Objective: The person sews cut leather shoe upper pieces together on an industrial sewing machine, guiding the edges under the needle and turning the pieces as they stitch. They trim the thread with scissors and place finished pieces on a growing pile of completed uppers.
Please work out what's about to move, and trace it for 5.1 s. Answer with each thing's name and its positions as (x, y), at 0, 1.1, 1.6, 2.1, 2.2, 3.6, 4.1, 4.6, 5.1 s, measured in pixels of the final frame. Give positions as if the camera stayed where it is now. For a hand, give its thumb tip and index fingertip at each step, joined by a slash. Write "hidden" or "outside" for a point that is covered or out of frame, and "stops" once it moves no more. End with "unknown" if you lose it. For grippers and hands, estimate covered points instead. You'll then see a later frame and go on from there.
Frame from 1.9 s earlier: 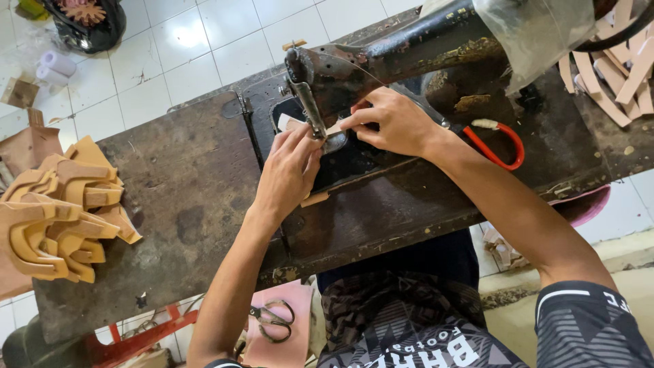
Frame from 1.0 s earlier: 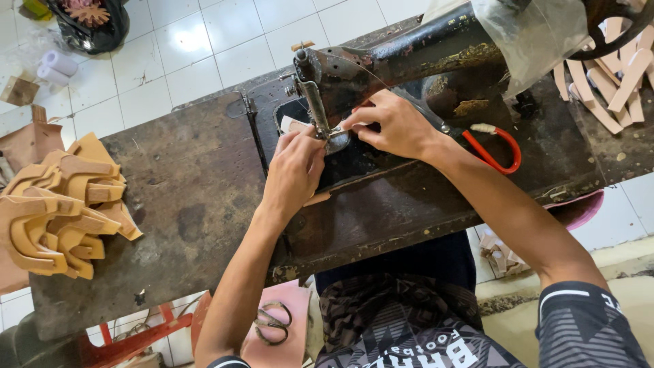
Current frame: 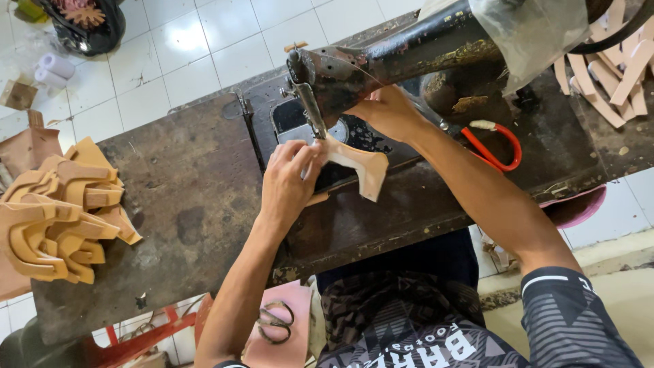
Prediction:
tan Y-shaped leather shoe upper with white lining: (349, 157) (346, 147) (348, 145) (331, 141) (335, 140) (336, 135) (337, 136) (287, 113) (286, 112)
left hand: (322, 157)/(317, 149) (317, 151)/(312, 146) (319, 150)/(313, 146) (310, 142)/(306, 129) (310, 142)/(305, 132) (307, 141)/(302, 136) (307, 140)/(301, 134) (324, 151)/(309, 131) (326, 163)/(307, 129)
right hand: (339, 106)/(342, 109) (334, 107)/(340, 116) (333, 107)/(333, 110) (328, 105)/(320, 61) (326, 103)/(315, 75) (330, 99)/(328, 104) (331, 100)/(338, 115) (334, 118)/(335, 109) (346, 153)/(335, 144)

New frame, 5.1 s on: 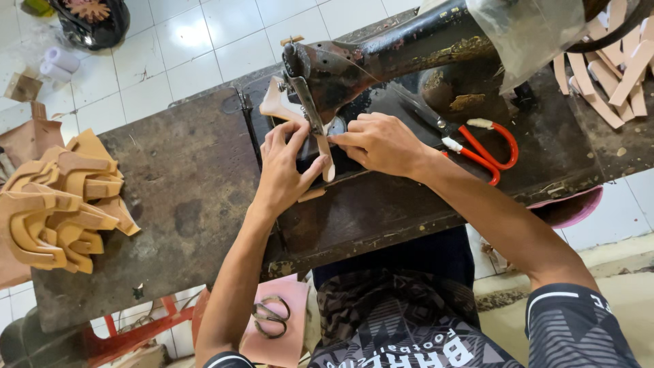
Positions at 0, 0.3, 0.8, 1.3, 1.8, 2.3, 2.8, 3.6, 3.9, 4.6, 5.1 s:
tan Y-shaped leather shoe upper with white lining: (286, 108) (285, 98) (274, 79) (267, 75) (259, 90) (252, 122) (251, 147) (259, 178) (261, 180) (328, 225) (352, 194)
left hand: (325, 160)/(307, 126) (324, 155)/(307, 121) (318, 146)/(307, 121) (318, 140)/(313, 122) (315, 140)/(309, 125) (315, 144)/(308, 128) (313, 150)/(307, 130) (312, 163)/(314, 141) (308, 172)/(315, 142) (329, 166)/(327, 144) (331, 167)/(319, 147)
right hand: (345, 150)/(334, 141) (345, 148)/(334, 140) (345, 148)/(333, 139) (342, 148)/(331, 138) (342, 148)/(331, 139) (343, 149)/(332, 140) (347, 149)/(333, 140) (345, 148)/(331, 137) (345, 148)/(332, 139) (342, 146)/(333, 138) (336, 111)/(338, 105)

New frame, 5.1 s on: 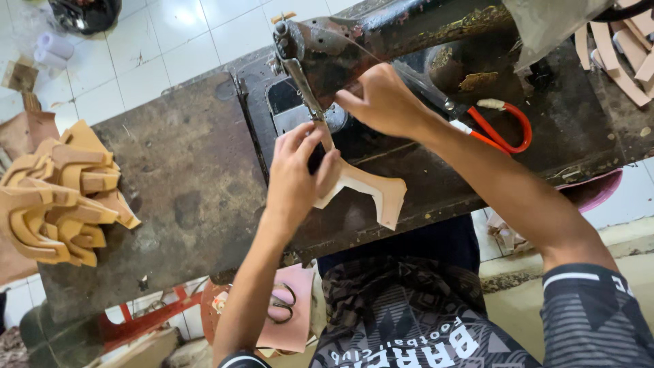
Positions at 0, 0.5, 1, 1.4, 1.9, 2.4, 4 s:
tan Y-shaped leather shoe upper with white lining: (356, 181) (357, 181) (358, 183) (357, 180) (358, 176) (350, 159) (342, 128)
left hand: (333, 153)/(320, 132) (334, 155)/(320, 128) (334, 156)/(320, 129) (333, 154)/(320, 129) (332, 155)/(319, 127) (327, 149)/(300, 118) (320, 127)/(300, 119)
right hand: (337, 93)/(339, 87) (328, 81)/(321, 25) (347, 130)/(339, 122) (346, 133)/(331, 124) (345, 134)/(332, 124) (349, 136)/(332, 125) (346, 120)/(342, 110)

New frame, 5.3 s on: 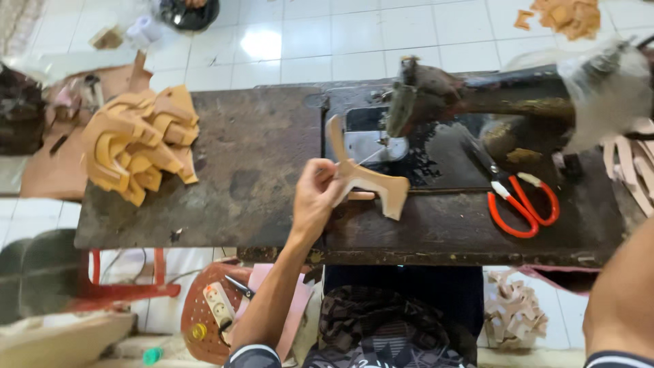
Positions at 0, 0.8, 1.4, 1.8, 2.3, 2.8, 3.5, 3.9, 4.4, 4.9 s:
tan Y-shaped leather shoe upper with white lining: (364, 178) (347, 182) (324, 149) (328, 148) (337, 148) (336, 145) (340, 135) (338, 131) (352, 112) (337, 124)
small white fabric patch: hidden hidden (424, 158) (390, 162) (378, 161) (377, 158) (376, 153) (375, 155) hidden hidden
left hand: (342, 175)/(335, 170) (321, 183)/(318, 163) (365, 167)/(360, 152) (372, 176)/(368, 165) (377, 183)/(371, 177) (370, 181)/(378, 160) (365, 176)/(378, 153) (365, 172)/(372, 155) (357, 161)/(365, 152) (363, 167)/(365, 156)
right hand: (629, 89)/(636, 84) (534, 354)/(497, 348) (435, 162)/(436, 152) (398, 161)/(395, 157) (386, 159)/(397, 161) (390, 168)/(406, 166) outside (598, 139)/(611, 125) (396, 94)/(388, 67) (399, 126)/(391, 124)

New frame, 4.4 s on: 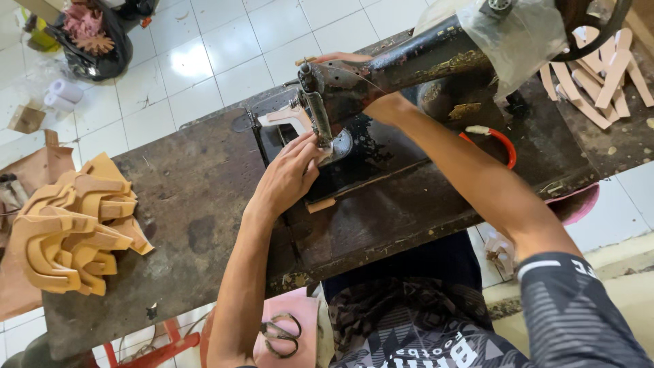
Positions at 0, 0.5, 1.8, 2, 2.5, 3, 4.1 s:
tan Y-shaped leather shoe upper with white lining: (292, 117) (282, 134) (329, 175) (329, 183) (364, 154) (334, 138) (285, 151)
left hand: (316, 163)/(320, 151) (323, 168)/(321, 156) (321, 167)/(319, 153) (325, 166)/(308, 146) (331, 171)/(306, 163) (312, 154)/(302, 140) (324, 173)/(320, 164)
right hand: (325, 86)/(307, 61) (344, 113)/(336, 114) (340, 117)/(325, 111) (338, 119)/(326, 109) (336, 119)/(325, 119) (332, 118)/(319, 107) (336, 117)/(323, 116)

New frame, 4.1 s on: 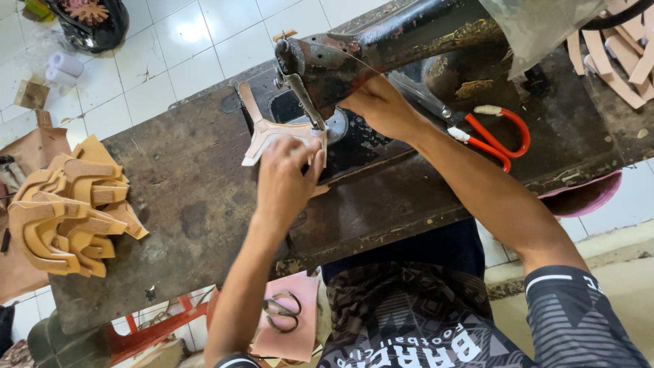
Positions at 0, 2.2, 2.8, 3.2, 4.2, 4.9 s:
tan Y-shaped leather shoe upper with white lining: (280, 133) (258, 116) (274, 115) stops
left hand: (323, 154)/(318, 144) (318, 123)/(303, 107) (327, 146)/(316, 132) (335, 158)/(321, 142) (338, 161)/(319, 141) (340, 160)/(321, 137)
right hand: (334, 94)/(321, 93) outside (403, 242)/(405, 234) (434, 285)/(440, 284) (410, 296)/(385, 285) (374, 246)/(374, 239)

